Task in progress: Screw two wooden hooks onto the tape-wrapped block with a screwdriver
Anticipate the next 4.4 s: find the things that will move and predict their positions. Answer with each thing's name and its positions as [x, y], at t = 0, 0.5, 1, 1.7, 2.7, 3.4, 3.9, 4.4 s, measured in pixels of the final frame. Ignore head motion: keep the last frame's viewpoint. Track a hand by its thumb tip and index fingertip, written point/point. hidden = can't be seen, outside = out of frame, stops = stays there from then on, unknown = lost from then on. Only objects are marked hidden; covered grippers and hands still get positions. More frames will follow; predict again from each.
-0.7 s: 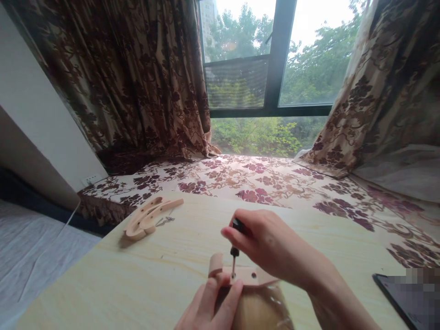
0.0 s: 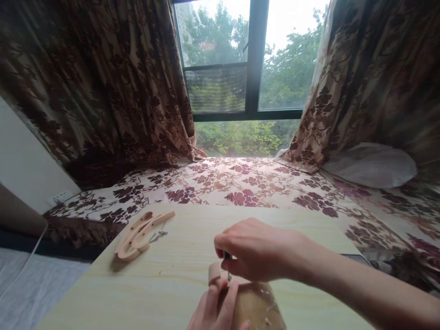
black-handled screwdriver: [228, 259] [220, 266] [229, 260] hidden hidden [225, 279] [225, 274] [226, 270]
curved wooden hook: hidden [219, 276] [234, 278] [217, 274] [218, 275] [215, 281] [220, 275] [219, 278]
tape-wrapped block: hidden [258, 321] outside outside outside outside outside outside
right hand: [226, 260]/[229, 261] [225, 271]/[224, 269] [229, 259]/[231, 256] [230, 266]/[230, 271] [231, 259]/[230, 263] [232, 266]/[229, 276] [236, 264]/[235, 271] [234, 263]/[234, 270]

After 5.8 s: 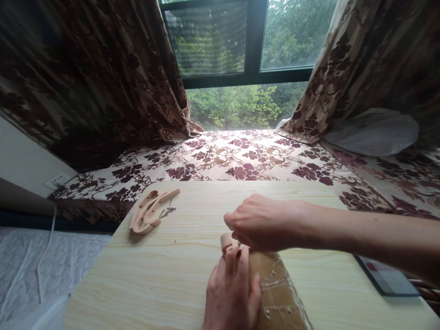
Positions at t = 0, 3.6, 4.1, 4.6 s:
tape-wrapped block: [275, 291] hidden [268, 277] [269, 284]
right hand: [240, 233]/[242, 235] [246, 231]/[245, 232] [244, 239]/[245, 238] [246, 241]/[241, 247]

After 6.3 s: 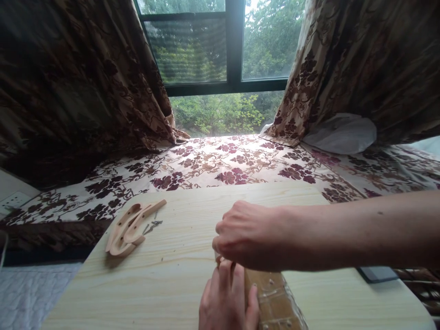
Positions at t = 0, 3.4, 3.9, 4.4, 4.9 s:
black-handled screwdriver: hidden hidden hidden [273, 219] [236, 228]
curved wooden hook: [219, 257] [222, 248] [237, 236] stops
tape-wrapped block: [271, 299] [227, 262] [246, 256] [253, 270] [255, 273]
left hand: [243, 287]/[244, 265] [204, 260]/[198, 255] [225, 245]/[218, 234] [228, 280]/[229, 259] [241, 272]/[231, 245]

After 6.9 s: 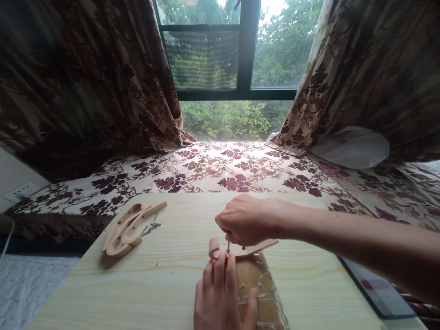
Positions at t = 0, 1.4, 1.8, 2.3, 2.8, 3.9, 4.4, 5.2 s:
black-handled screwdriver: [229, 237] [228, 249] [229, 243] [228, 251] hidden hidden hidden [229, 246]
curved wooden hook: [237, 250] [234, 253] [237, 253] [221, 252] [215, 254] [220, 250] [224, 253] [228, 253]
right hand: [231, 233]/[233, 234] [230, 237]/[231, 241] [233, 238]/[233, 242] [230, 250]/[227, 247] [232, 247]/[227, 251] [229, 241]/[230, 243] [223, 238]/[229, 239] [234, 243]/[233, 246]

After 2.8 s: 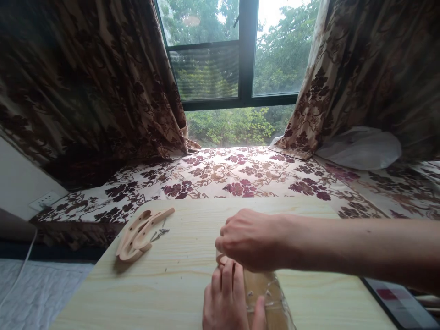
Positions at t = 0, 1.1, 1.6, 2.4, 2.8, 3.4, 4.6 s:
curved wooden hook: [222, 258] [226, 255] [230, 257] [234, 257] [241, 257] [240, 258] hidden
right hand: [237, 250]/[233, 255] [234, 245]/[236, 247] [229, 241]/[234, 243] [239, 247]/[238, 250] [238, 239]/[240, 241] [231, 239]/[236, 243] [237, 246]/[237, 249]

